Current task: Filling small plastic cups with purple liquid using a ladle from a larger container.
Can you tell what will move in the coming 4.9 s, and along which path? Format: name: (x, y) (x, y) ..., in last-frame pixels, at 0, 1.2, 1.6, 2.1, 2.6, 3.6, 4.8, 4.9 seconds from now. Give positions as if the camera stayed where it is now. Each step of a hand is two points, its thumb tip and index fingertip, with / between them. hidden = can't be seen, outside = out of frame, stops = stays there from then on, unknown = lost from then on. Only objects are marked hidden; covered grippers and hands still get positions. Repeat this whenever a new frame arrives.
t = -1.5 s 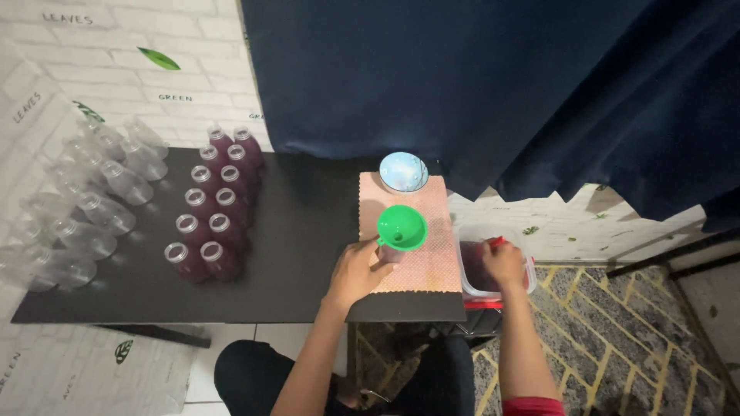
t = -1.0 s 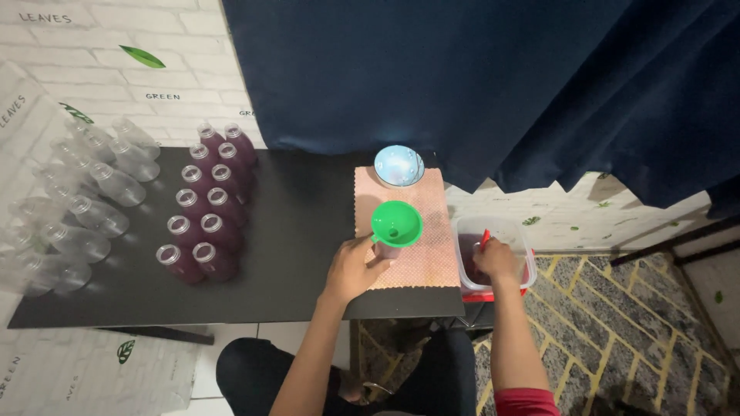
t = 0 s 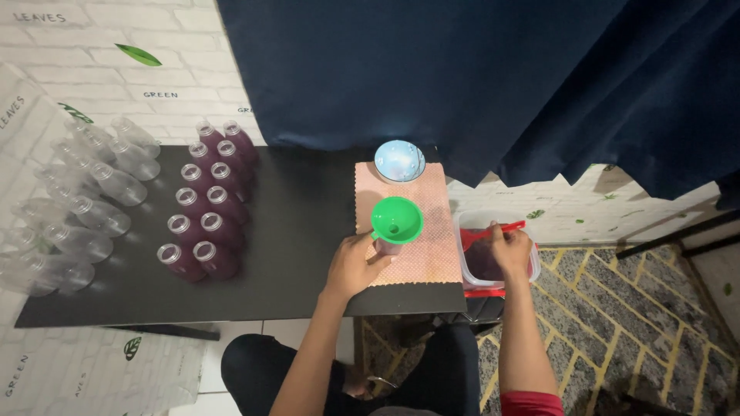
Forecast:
red plastic ladle: (487, 233) (504, 241) (516, 255) (544, 249) (511, 220) (452, 227) (465, 231) (480, 230)
right hand: (496, 227)/(494, 238) (525, 239)/(515, 248) (542, 257)/(529, 264) (575, 254)/(564, 264) (546, 223)/(528, 226) (481, 228)/(469, 226) (499, 237)/(490, 230) (513, 237)/(505, 229)

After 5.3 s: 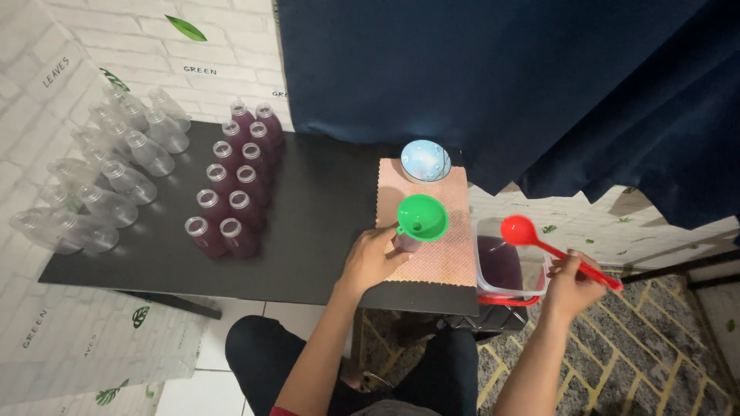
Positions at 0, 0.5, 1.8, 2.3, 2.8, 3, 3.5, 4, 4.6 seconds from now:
red plastic ladle: (554, 251) (517, 250) (503, 254) (513, 250) (505, 248) (510, 246) (519, 247) (525, 263) (552, 264)
right hand: (577, 252)/(573, 254) (520, 253)/(521, 255) (497, 257)/(500, 260) (510, 254)/(513, 254) (508, 249)/(506, 249) (513, 247)/(509, 250) (528, 251)/(524, 250) (534, 263)/(529, 266) (573, 272)/(567, 275)

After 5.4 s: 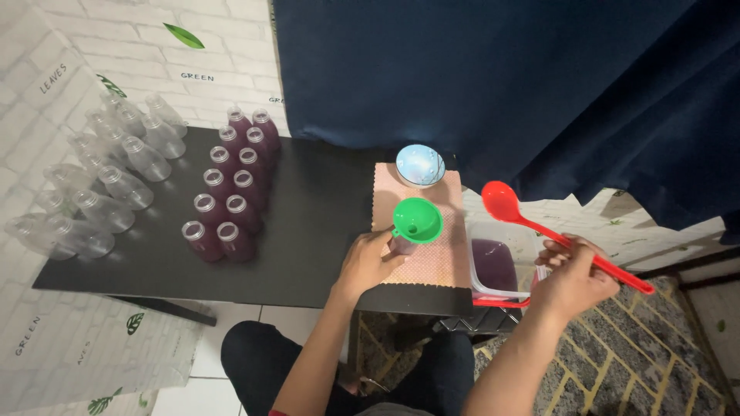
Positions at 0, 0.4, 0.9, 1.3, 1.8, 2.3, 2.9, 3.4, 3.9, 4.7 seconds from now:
red plastic ladle: (553, 236) (495, 227) (473, 235) (474, 236) (474, 237) (503, 238) (518, 253) (494, 254) (502, 251) (508, 250)
left hand: (402, 259)/(389, 250) (402, 261)/(397, 244) (402, 261)/(400, 239) (403, 261)/(399, 242) (401, 260)/(398, 242) (402, 260)/(397, 246) (402, 261)/(397, 244) (402, 261)/(398, 242) (404, 260)/(401, 240) (402, 255)/(390, 249)
right hand: (574, 247)/(563, 238) (515, 228)/(507, 225) (492, 236)/(484, 235) (495, 240)/(487, 237) (495, 244)/(488, 238) (525, 246)/(519, 244) (531, 253)/(532, 262) (482, 260)/(488, 266) (501, 253)/(505, 260) (508, 252)/(514, 266)

